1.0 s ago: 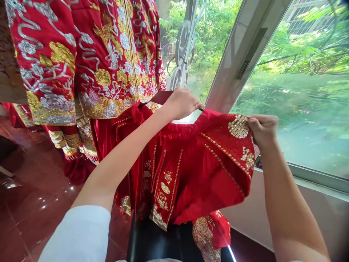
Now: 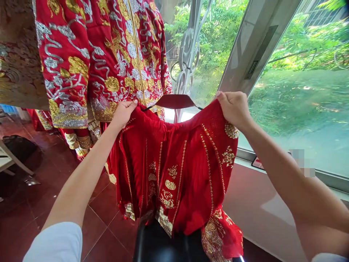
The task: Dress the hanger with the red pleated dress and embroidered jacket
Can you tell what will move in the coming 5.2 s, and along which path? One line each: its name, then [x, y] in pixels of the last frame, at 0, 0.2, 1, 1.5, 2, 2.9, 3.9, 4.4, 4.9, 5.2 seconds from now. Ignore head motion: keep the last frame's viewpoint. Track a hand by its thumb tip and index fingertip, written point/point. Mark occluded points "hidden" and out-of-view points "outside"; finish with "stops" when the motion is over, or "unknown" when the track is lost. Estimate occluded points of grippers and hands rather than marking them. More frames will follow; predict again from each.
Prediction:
red pleated dress: [169, 171] [171, 172] [175, 172] [180, 170] [181, 164] [179, 169] [177, 173] [177, 174] stops
left hand: [139, 100]/[135, 112] [137, 111]/[137, 116] [164, 144]/[161, 148] [166, 177]/[170, 180] [169, 183]/[170, 181] [159, 163]/[158, 164] [173, 167]/[169, 174] [135, 139]/[132, 143] [167, 142]/[164, 142] [166, 134]/[166, 138]
right hand: [211, 93]/[226, 108] [206, 104]/[207, 112] unknown

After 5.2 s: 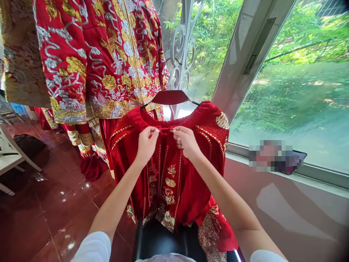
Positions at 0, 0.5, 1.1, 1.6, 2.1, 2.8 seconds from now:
left hand: [159, 129]/[159, 133] [145, 111]/[137, 110] [145, 115]/[147, 116] [171, 122]/[170, 124] [168, 128]/[169, 129] [164, 121]/[164, 118]
right hand: [171, 129]/[173, 133] [191, 116]/[197, 125] [181, 132]/[172, 114] [175, 121]/[169, 104] [175, 123]/[171, 106] [181, 119]/[184, 100]

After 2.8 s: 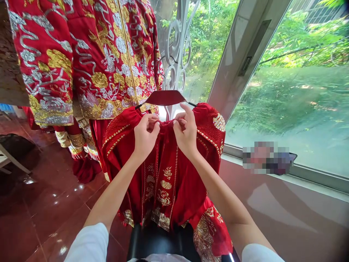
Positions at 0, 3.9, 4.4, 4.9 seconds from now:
red pleated dress: [165, 171] [163, 172] [161, 179] [162, 177]
left hand: [158, 123]/[158, 121] [127, 115]/[128, 110] [159, 132]/[162, 127] [154, 134]/[155, 135]
right hand: [176, 121]/[179, 102] [210, 108]/[207, 117] [168, 133]/[166, 130] [175, 140]/[173, 140]

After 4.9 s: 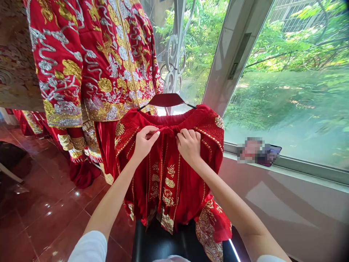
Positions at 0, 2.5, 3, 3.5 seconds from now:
red pleated dress: [169, 169] [171, 147] stops
red jacket with gold embroidery: [213, 228] hidden [259, 223] hidden
left hand: [159, 132]/[159, 133] [234, 215]/[254, 204] [186, 192]/[179, 199] unknown

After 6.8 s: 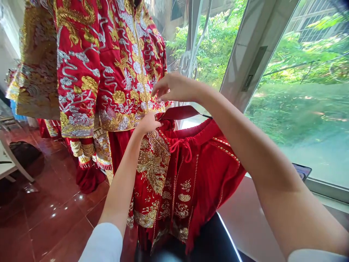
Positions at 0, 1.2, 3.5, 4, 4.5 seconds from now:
red jacket with gold embroidery: [150, 175] [148, 169] [140, 141] [139, 142] [142, 143]
dark red hanger: [180, 112] [180, 112] [189, 115] [190, 115] [193, 114]
left hand: [161, 123]/[164, 121] [180, 129]/[178, 131] [188, 108]/[190, 100] [191, 105]/[192, 100] [191, 104]/[194, 100]
right hand: [160, 103]/[155, 104] [190, 125]/[189, 129] unknown

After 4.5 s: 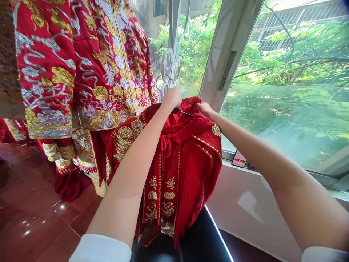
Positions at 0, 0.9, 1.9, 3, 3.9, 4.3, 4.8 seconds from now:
red jacket with gold embroidery: [128, 142] [133, 146] [142, 150] [159, 161] stops
dark red hanger: [176, 111] [164, 109] stops
left hand: [174, 102]/[177, 98] [203, 124]/[209, 109] [179, 139]/[177, 141] [136, 118]/[134, 121] [155, 178]/[157, 183] [157, 166]/[157, 169] [120, 125]/[125, 127]
right hand: [192, 107]/[190, 112] [214, 109]/[214, 108] [210, 130]/[204, 127] [195, 128]/[189, 124] [182, 172]/[189, 154] [180, 161]/[180, 143] [208, 125]/[200, 123]

